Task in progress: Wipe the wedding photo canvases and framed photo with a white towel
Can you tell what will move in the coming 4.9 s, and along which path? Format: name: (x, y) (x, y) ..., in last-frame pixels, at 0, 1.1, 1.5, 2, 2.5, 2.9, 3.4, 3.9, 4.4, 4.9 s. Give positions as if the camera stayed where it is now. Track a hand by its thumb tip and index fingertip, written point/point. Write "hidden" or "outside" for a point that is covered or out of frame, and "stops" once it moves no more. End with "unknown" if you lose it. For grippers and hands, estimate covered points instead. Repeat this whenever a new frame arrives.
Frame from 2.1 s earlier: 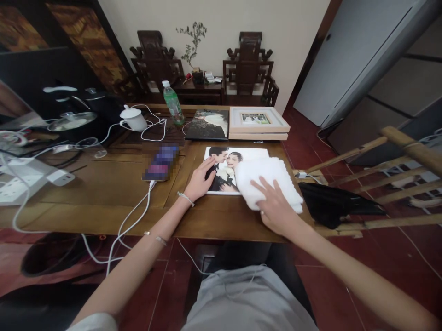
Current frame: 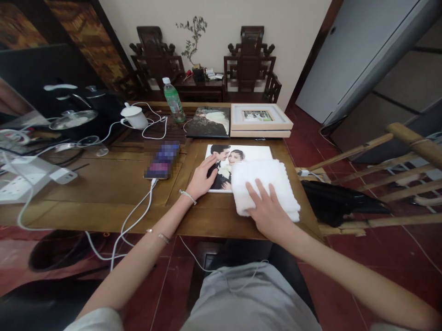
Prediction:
white towel: (264, 188) (263, 189) (254, 157) (254, 167) (250, 161) (249, 155) (253, 184) (254, 154) (249, 180) (238, 146)
right hand: (251, 210)/(247, 211) (254, 214)/(246, 214) (248, 170)/(240, 169) (249, 187)/(238, 183) (245, 177)/(235, 175) (243, 167)/(235, 164) (252, 210)/(239, 208) (246, 168)/(237, 163) (257, 205)/(243, 207) (233, 155)/(226, 155)

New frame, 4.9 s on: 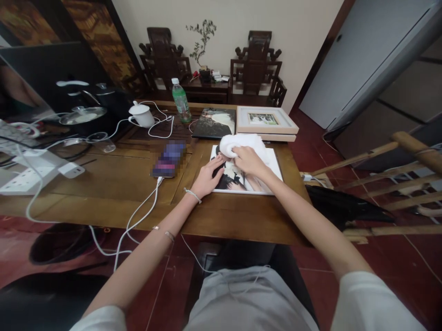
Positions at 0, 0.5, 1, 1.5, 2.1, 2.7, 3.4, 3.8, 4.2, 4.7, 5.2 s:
white towel: (244, 148) (264, 150) (274, 171) (269, 156) (270, 155) (271, 160) (273, 179) (268, 150) (276, 183) (271, 159) (276, 181)
right hand: (238, 157)/(231, 157) (266, 162)/(258, 162) (277, 193)/(268, 194) (271, 170)/(263, 170) (270, 170)/(261, 167) (273, 174)/(263, 172) (276, 203)/(265, 206) (268, 163)/(258, 159) (276, 206)/(263, 206) (270, 175)/(259, 171) (276, 203)/(262, 203)

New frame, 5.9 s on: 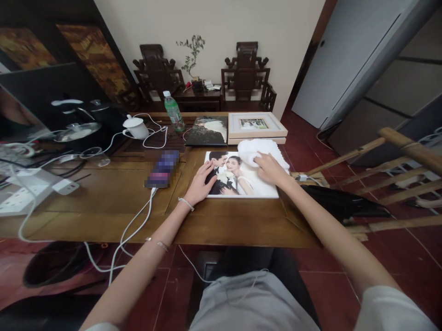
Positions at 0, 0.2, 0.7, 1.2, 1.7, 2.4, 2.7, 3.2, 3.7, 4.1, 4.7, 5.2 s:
white towel: (262, 154) (265, 169) (265, 177) (263, 167) (264, 177) (268, 191) (264, 178) (262, 163) (265, 178) (262, 162) (265, 174) (262, 163)
right hand: (262, 168)/(252, 165) (265, 186)/(255, 186) (267, 196)/(255, 197) (264, 185)/(253, 183) (265, 196)/(254, 197) (268, 215)/(256, 214) (266, 197)/(253, 197) (262, 179)/(251, 177) (265, 196)/(253, 196) (261, 179)/(249, 175) (265, 192)/(254, 191) (262, 181)/(252, 178)

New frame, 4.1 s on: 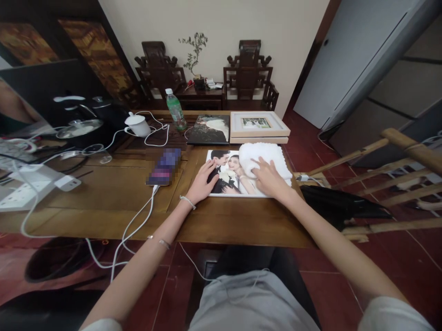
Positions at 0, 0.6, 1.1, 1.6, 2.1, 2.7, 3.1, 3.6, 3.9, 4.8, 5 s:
white towel: (264, 162) (267, 174) (264, 163) (267, 175) (263, 157) (262, 173) (256, 155) (261, 186) (252, 156) (253, 161) (251, 153)
right hand: (263, 178)/(251, 175) (267, 191)/(255, 190) (264, 180)/(254, 177) (268, 192)/(256, 191) (263, 172)/(253, 169) (260, 192)/(249, 191) (253, 166)/(244, 164) (256, 209)/(250, 209) (243, 172)/(236, 166) (246, 175)/(238, 171) (242, 167)/(237, 163)

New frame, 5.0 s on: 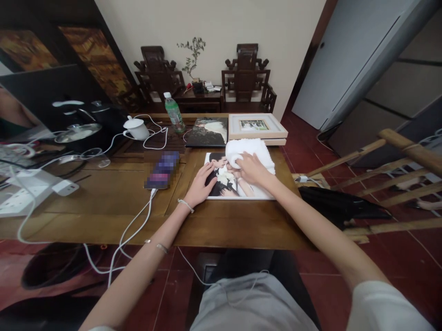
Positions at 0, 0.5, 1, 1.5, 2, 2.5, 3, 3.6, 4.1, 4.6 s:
white towel: (249, 155) (258, 189) (261, 152) (272, 194) (261, 158) (267, 177) (262, 175) (259, 175) (249, 173) (243, 173)
right hand: (241, 169)/(236, 165) (258, 215)/(246, 214) (261, 161)/(253, 160) (276, 217)/(264, 218) (264, 170)/(255, 170) (268, 197)/(257, 196) (261, 192)/(251, 191) (253, 192)/(244, 190) (246, 190)/(235, 187) (235, 193)/(227, 191)

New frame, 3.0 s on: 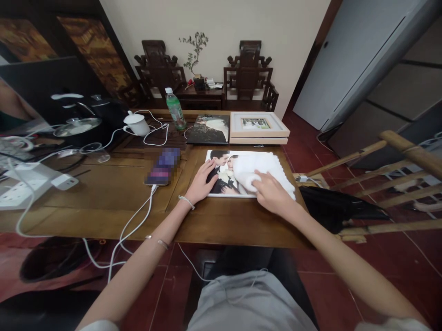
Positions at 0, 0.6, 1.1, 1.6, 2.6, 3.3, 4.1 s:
white towel: (263, 174) (260, 173) (250, 171) (243, 171) (238, 185) (263, 165) (254, 170)
left hand: (218, 175)/(219, 163) (218, 175)/(219, 162) (218, 175)/(218, 161) (215, 173)/(218, 162) (212, 168)/(213, 156) (217, 172)/(220, 163) (203, 166)/(205, 153)
right hand: (262, 191)/(252, 190) (253, 191)/(245, 188) (247, 189)/(236, 186) (235, 191)/(228, 189) (239, 208)/(229, 212) (252, 178)/(245, 174) (236, 198)/(240, 194)

